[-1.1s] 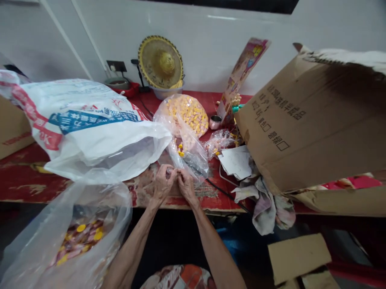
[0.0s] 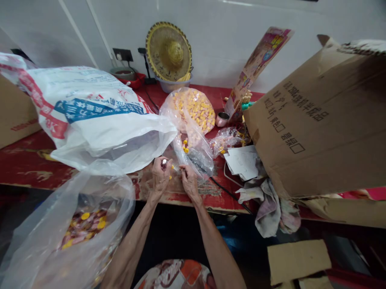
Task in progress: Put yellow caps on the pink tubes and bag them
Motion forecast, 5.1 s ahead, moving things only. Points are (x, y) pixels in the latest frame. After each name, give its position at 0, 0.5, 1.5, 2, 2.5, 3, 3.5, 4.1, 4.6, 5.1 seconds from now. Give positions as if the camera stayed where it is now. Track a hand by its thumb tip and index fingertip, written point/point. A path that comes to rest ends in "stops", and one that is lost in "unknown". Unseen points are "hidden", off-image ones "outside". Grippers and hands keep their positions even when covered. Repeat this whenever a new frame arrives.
handful of pink tubes with yellow caps: (165, 166) (171, 170) (169, 168) (167, 163) (168, 165) (174, 171) (177, 169) (176, 171) (172, 170) (176, 169)
left hand: (171, 162)/(169, 162) (172, 164)/(170, 166) (172, 161)/(171, 165) (171, 162)/(170, 161) (171, 161)/(171, 162) (174, 167)/(174, 167) (176, 169)/(178, 166) (176, 168)/(178, 166) (173, 168)/(175, 166) (178, 169)/(180, 169)

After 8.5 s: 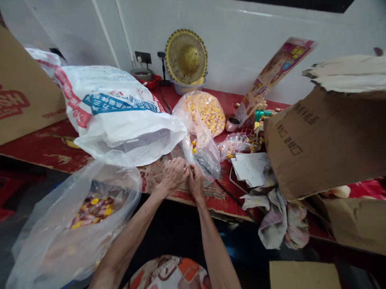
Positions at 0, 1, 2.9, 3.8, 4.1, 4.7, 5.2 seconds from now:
handful of pink tubes with yellow caps: (183, 169) (184, 169) (180, 167) (181, 171) (184, 174) (174, 172) (171, 167)
left hand: (184, 168)/(184, 168) (186, 166)/(184, 167) (182, 164)/(182, 163) (185, 164)/(185, 162) (187, 168)/(187, 169) (175, 160)/(176, 163) (170, 158)/(171, 161)
right hand: (190, 170)/(187, 165) (191, 170)/(187, 165) (196, 167)/(201, 158) (187, 168)/(184, 165) (186, 172)/(183, 167) (180, 178)/(180, 165) (175, 176)/(176, 162)

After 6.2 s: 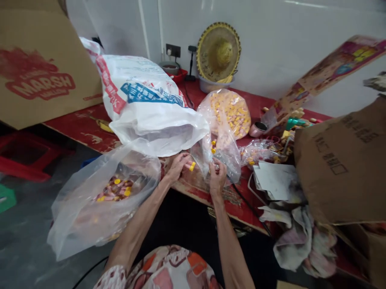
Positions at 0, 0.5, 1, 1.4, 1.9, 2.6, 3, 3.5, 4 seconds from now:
handful of pink tubes with yellow caps: (188, 165) (199, 165) hidden hidden hidden (197, 168) (197, 168) (197, 167) (201, 162)
left hand: (190, 156)/(190, 156) (199, 164)/(202, 160) (197, 166)/(199, 162) (196, 167)/(199, 160) (201, 169)/(203, 160) (197, 169)/(199, 165) (200, 163)/(205, 162) (198, 161)/(198, 160) (205, 159)/(203, 159)
right hand: (210, 163)/(211, 160) (210, 167)/(210, 165) (203, 169)/(204, 165) (204, 169)/(204, 168) (205, 169)/(205, 169) (200, 171)/(197, 168) (206, 168)/(202, 169) (211, 168)/(207, 161) (215, 166)/(212, 157)

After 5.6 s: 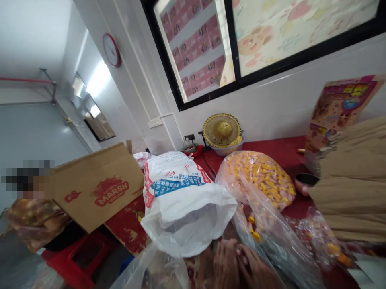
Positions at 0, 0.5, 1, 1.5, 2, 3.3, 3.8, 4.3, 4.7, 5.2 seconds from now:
handful of pink tubes with yellow caps: hidden (232, 266) (229, 257) (231, 253) (240, 258) hidden (228, 251) (229, 252) (229, 258) (231, 256)
left hand: (228, 250)/(231, 239) (226, 244)/(228, 247) (230, 247)/(229, 242) (231, 243)/(228, 235) (244, 253)/(240, 240) unknown
right hand: (240, 251)/(234, 247) (240, 252)/(235, 250) (240, 255)/(237, 257) (238, 250)/(235, 236) unknown

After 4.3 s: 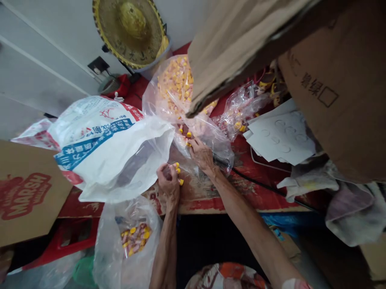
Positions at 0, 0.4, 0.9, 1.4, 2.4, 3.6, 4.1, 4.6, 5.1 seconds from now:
handful of pink tubes with yellow caps: (173, 173) (173, 177) (174, 174) (175, 178) (184, 169) (181, 169) (179, 172) stops
small pink tube: hidden hidden (181, 158) (186, 154) (187, 164) (189, 163) (187, 166) stops
left hand: (170, 166)/(165, 164) (172, 170)/(169, 169) (176, 169)/(172, 167) (181, 173)/(178, 170) (187, 171)/(185, 168) (186, 169)/(180, 165) (182, 172)/(177, 166) stops
right hand: (190, 145)/(185, 142) (184, 156)/(179, 155) (182, 158)/(179, 158) (184, 156)/(179, 154) (187, 163)/(185, 160) (189, 161)/(188, 158) stops

